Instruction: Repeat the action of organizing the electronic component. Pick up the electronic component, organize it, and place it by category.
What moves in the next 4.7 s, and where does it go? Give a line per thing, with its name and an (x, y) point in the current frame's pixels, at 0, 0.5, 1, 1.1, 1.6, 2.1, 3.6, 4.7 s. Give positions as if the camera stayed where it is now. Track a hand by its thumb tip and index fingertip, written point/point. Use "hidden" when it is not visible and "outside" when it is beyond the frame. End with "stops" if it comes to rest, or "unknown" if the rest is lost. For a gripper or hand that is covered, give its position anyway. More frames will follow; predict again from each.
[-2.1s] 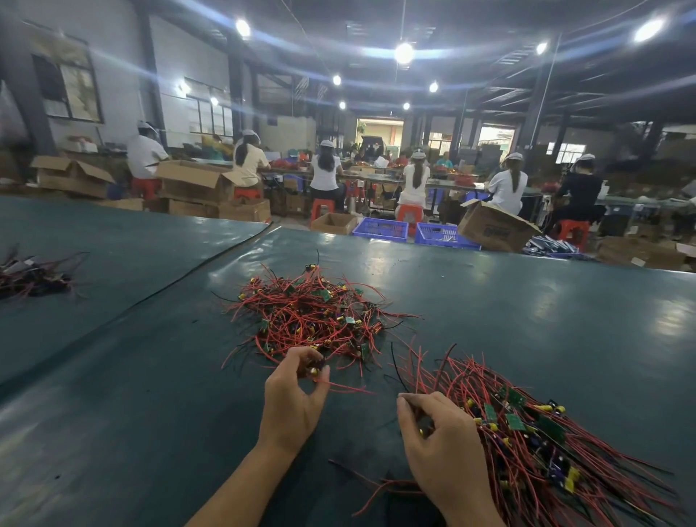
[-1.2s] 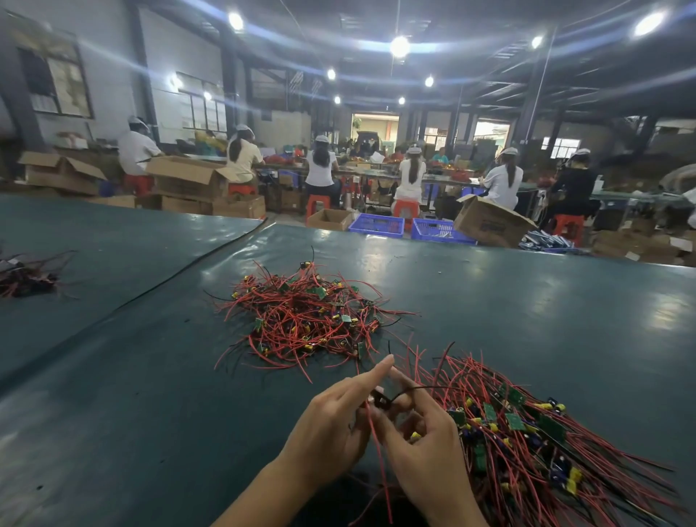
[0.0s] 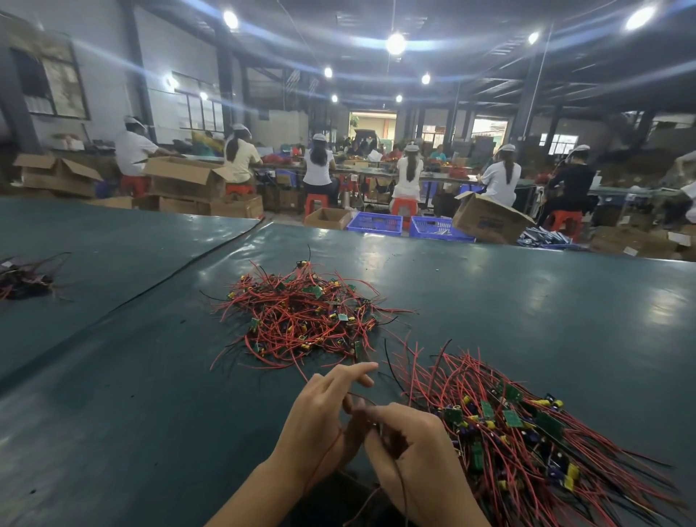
small circuit board with red and black wires: (368, 416) (374, 405) (384, 396) (391, 402) (364, 397) (346, 394) (377, 411) (365, 396)
left hand: (372, 405)/(380, 364) (352, 384)/(361, 365) (378, 388)/(387, 374) (388, 401)/(394, 386) (356, 373)/(352, 385) (322, 356)/(344, 384) (393, 411)/(375, 432) (377, 387)/(380, 386)
right hand: (358, 429)/(346, 415) (390, 389)/(381, 399) (411, 379)/(402, 367) (411, 378)/(401, 372) (397, 393)/(372, 401) (404, 380)/(390, 410) (450, 373)/(426, 383) (476, 363)/(442, 378)

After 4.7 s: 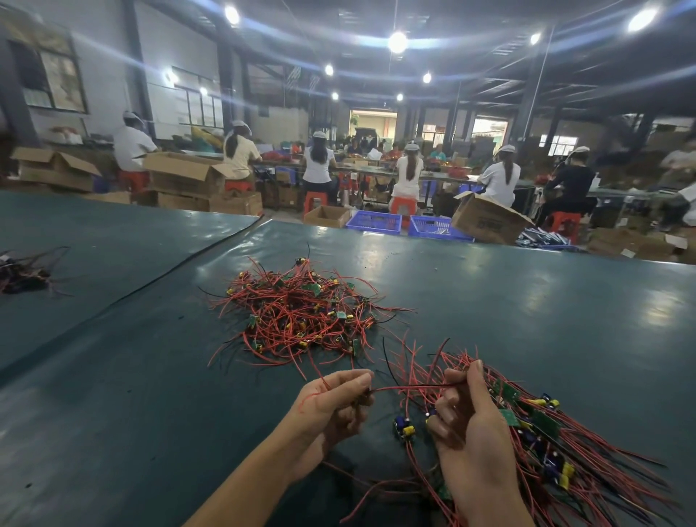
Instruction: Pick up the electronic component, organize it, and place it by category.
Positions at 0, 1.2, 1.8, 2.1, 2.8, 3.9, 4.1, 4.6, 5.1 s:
small circuit board with red and black wires: (363, 393) (352, 372) (402, 393) (434, 374) (380, 392) (376, 390) (384, 392) (386, 390) (393, 408)
left hand: (375, 384)/(378, 383) (367, 365)/(389, 366) (383, 395)/(397, 376) (363, 388)/(384, 362) (384, 383)/(395, 383) (384, 375)/(395, 409) (394, 381)/(398, 419) (377, 370)/(397, 409) (331, 364)/(308, 333)
right hand: (473, 362)/(440, 376) (431, 365)/(383, 376) (403, 377)/(390, 382) (440, 370)/(422, 374) (389, 384)/(378, 393) (428, 375)/(417, 370) (447, 371)/(436, 365) (457, 375)/(457, 361) (481, 383)/(535, 374)

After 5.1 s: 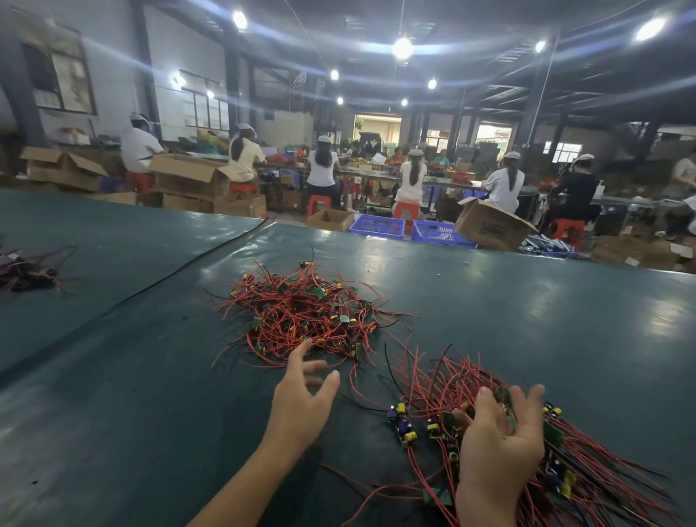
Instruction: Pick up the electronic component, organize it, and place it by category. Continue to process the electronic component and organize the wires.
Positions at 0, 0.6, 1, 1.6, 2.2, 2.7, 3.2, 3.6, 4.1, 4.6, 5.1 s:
small circuit board with red and black wires: hidden hidden (308, 349) (308, 349) (308, 363) (394, 441) (389, 425) (376, 399) (359, 368) (388, 388) (397, 381)
left hand: (334, 368)/(312, 337) (322, 384)/(296, 364) (313, 372)/(302, 353) (318, 382)/(306, 352) (309, 358)/(318, 365) (391, 408)/(370, 440) (395, 415)/(361, 446) (361, 374)/(376, 420) (355, 369)/(361, 363) (371, 383)/(390, 380) (380, 390)/(390, 368)
right hand: (484, 390)/(537, 382) (428, 389)/(466, 351) (410, 395)/(433, 357) (403, 396)/(426, 359) (402, 397)/(419, 363) (366, 429)/(357, 411) (389, 404)/(390, 382) (404, 389)/(403, 370) (437, 384)/(435, 361) (408, 381)/(389, 384) (416, 383)/(399, 394)

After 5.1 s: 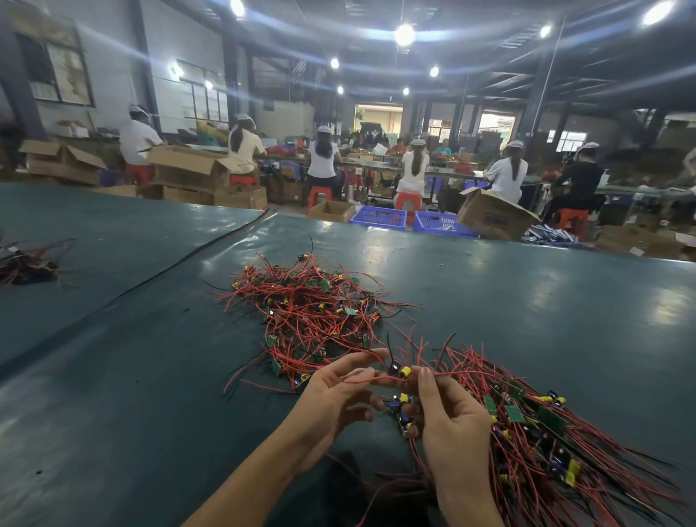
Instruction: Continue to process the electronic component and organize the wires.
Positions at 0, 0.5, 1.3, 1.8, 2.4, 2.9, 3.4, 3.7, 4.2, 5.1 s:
small circuit board with red and black wires: (400, 371) (367, 375) (387, 389) (372, 398) (374, 399) (371, 365) (348, 362) (371, 394) (378, 378) (387, 379)
left hand: (384, 379)/(393, 357) (383, 373)/(387, 367) (398, 379)/(400, 406) (406, 388)/(404, 421) (407, 392)/(403, 428) (386, 376)/(388, 381) (351, 350)/(358, 381) (385, 367)/(371, 416) (406, 375)/(411, 399) (396, 369)/(405, 410)
right hand: (420, 372)/(403, 383) (363, 404)/(362, 375) (411, 371)/(394, 374) (453, 368)/(445, 368) (422, 370)/(405, 376) (480, 360)/(455, 364) (430, 364)/(384, 379) (390, 379)/(369, 385) (409, 372)/(389, 374) (421, 366)/(406, 367)

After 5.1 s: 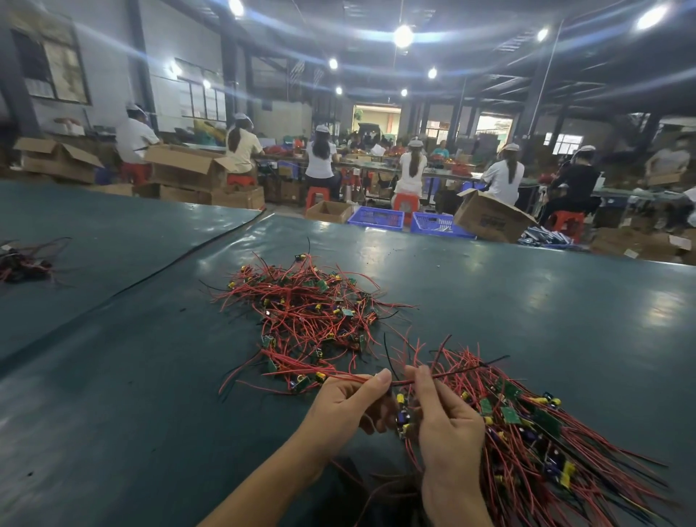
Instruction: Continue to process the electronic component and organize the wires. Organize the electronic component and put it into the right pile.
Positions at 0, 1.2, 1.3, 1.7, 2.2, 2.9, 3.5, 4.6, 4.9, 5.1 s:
small circuit board with red and black wires: (383, 380) hidden hidden hidden (473, 402) stops
small circuit board with red and black wires: hidden (305, 376) (305, 376) (303, 362) (361, 387) (394, 403) (378, 377) (386, 376) (381, 373) (383, 378)
left hand: (392, 371)/(401, 412) (317, 373)/(317, 356) (318, 372)/(316, 362) (309, 357)/(308, 360) (370, 375)/(369, 376) (402, 415)/(404, 414) (364, 362)/(371, 380) (387, 385)/(396, 361) (380, 370)/(395, 378) (383, 372)/(393, 389)
right hand: (417, 368)/(402, 369) (482, 375)/(460, 369) (467, 372)/(451, 369) (444, 370)/(441, 370) (392, 385)/(401, 367) (419, 371)/(402, 374) (419, 368)/(400, 379) (407, 370)/(392, 380) (402, 373)/(387, 374) (405, 373)/(386, 377)

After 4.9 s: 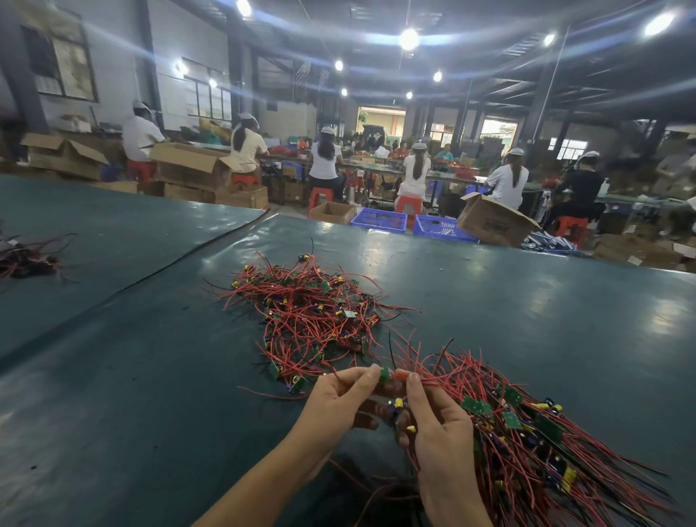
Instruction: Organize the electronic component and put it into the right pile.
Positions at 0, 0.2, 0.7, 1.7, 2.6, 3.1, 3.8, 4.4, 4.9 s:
small circuit board with red and black wires: (384, 375) (386, 380) (380, 385) (391, 398) (385, 392) (356, 359) (384, 416) (387, 384) (398, 398)
left hand: (383, 372)/(397, 380) (386, 374)/(396, 392) (371, 353)/(395, 410) (398, 374)/(394, 410) (399, 383)/(392, 410) (362, 352)/(365, 366) (398, 389)/(392, 434) (405, 397)/(402, 405) (399, 387)/(393, 431)
right hand: (405, 376)/(389, 376) (408, 376)/(389, 379) (399, 380)/(382, 378) (394, 379)/(383, 382) (426, 372)/(410, 376) (459, 369)/(432, 368) (386, 377)/(358, 399) (396, 381)/(387, 391) (396, 382)/(394, 389)

